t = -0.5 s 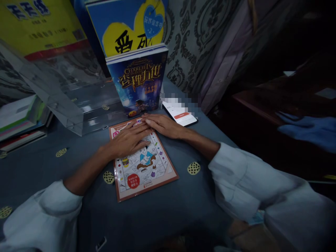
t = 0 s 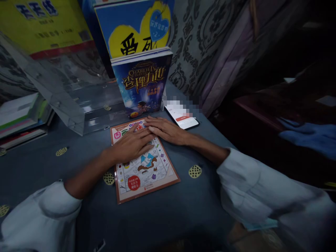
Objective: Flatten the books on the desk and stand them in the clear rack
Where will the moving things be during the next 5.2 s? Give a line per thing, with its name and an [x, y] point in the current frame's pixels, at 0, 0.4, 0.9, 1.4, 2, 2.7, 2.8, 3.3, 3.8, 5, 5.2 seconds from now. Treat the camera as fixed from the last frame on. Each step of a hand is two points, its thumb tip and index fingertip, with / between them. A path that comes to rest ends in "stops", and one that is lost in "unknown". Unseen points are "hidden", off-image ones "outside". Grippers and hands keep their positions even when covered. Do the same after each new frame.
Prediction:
left hand: [154, 146]/[157, 138] [155, 151]/[160, 142] [157, 157]/[163, 146] [161, 169]/[170, 155] [164, 181]/[173, 163] [170, 214]/[178, 185] [169, 220]/[177, 187] [151, 238]/[159, 194] [140, 242]/[149, 189] [118, 150]/[119, 131] [117, 149]/[119, 131]
right hand: [148, 130]/[141, 125] [149, 131]/[142, 126] [152, 135]/[144, 132] [152, 135]/[143, 132] [155, 143]/[145, 140] [167, 172]/[153, 160] [168, 177]/[154, 162] [169, 181]/[155, 161] [171, 178]/[155, 161] [122, 240]/[104, 215] [121, 206]/[108, 183]

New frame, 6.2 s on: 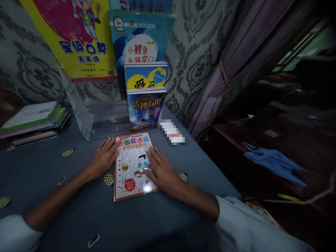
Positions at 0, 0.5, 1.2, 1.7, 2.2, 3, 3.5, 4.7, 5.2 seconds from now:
orange-bordered picture puzzle book: [136, 164] [136, 164] [129, 164] [115, 160] [114, 159] [86, 98] [70, 46] [80, 55] [84, 64]
left hand: [118, 152]/[120, 142] [118, 142]/[119, 137] [107, 130]/[116, 134] [93, 155]/[104, 134] [104, 171]/[100, 137] [74, 114]/[59, 87] unknown
right hand: [143, 170]/[144, 152] [142, 172]/[143, 153] [140, 156]/[138, 143] [122, 173]/[135, 131] [133, 171]/[138, 136] [115, 102]/[110, 86] [98, 46]/[94, 38] unknown

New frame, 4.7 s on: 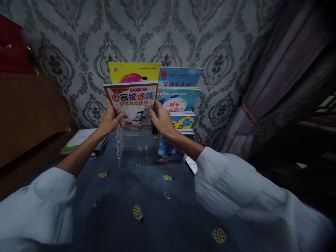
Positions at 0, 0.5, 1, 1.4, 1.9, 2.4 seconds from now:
left hand: [125, 113]/[118, 100] [121, 113]/[118, 110] [121, 111]/[117, 107] [122, 109]/[119, 104] [123, 105]/[119, 102] [122, 105]/[118, 99]

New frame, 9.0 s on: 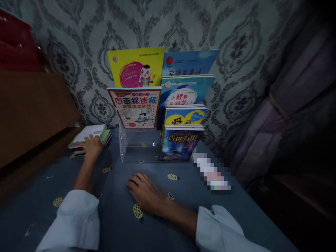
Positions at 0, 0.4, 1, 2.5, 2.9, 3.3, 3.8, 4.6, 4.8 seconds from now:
thin white booklet: [90, 134] [91, 134] [92, 133] [139, 199] [162, 203] [162, 201] [164, 201] stops
right hand: [130, 191]/[127, 188] [130, 190]/[127, 188] [129, 191]/[127, 188] [140, 213]/[134, 207] [150, 212]/[145, 197] [166, 203]/[164, 184] [179, 197]/[175, 180] [180, 193]/[176, 180] [180, 191]/[175, 180]

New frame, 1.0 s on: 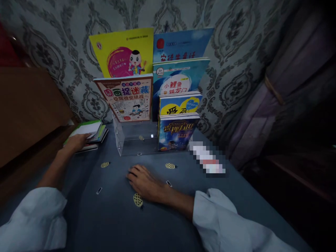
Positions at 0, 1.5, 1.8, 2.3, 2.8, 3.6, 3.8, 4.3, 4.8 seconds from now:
thin white booklet: [87, 130] [137, 189] [159, 191] [159, 190] [161, 191] [163, 191] [161, 189] [158, 186] [159, 185]
left hand: [88, 140]/[90, 136] [124, 180]/[119, 177] [142, 184]/[138, 181] [145, 182]/[152, 173] [165, 185]/[173, 177] [146, 180]/[147, 170] stops
right hand: [129, 182]/[127, 180] [140, 202]/[134, 197] [150, 200]/[145, 187] [165, 191]/[162, 173] [177, 183]/[173, 168] [178, 180]/[174, 169] [178, 178]/[173, 168] [177, 177]/[173, 168] [182, 173]/[173, 167]

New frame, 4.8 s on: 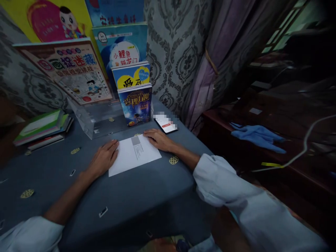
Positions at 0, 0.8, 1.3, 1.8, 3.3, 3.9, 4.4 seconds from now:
left hand: [117, 150]/[119, 143] [143, 153]/[148, 144] [151, 168]/[157, 153] [153, 165]/[157, 155] [158, 161]/[164, 153] [123, 155]/[128, 144] [116, 149]/[123, 144]
right hand: [149, 138]/[142, 136] [150, 135]/[141, 131] [149, 136]/[141, 132] [149, 136]/[141, 134] [149, 133]/[143, 131] [148, 137]/[142, 136] [115, 166]/[110, 165]

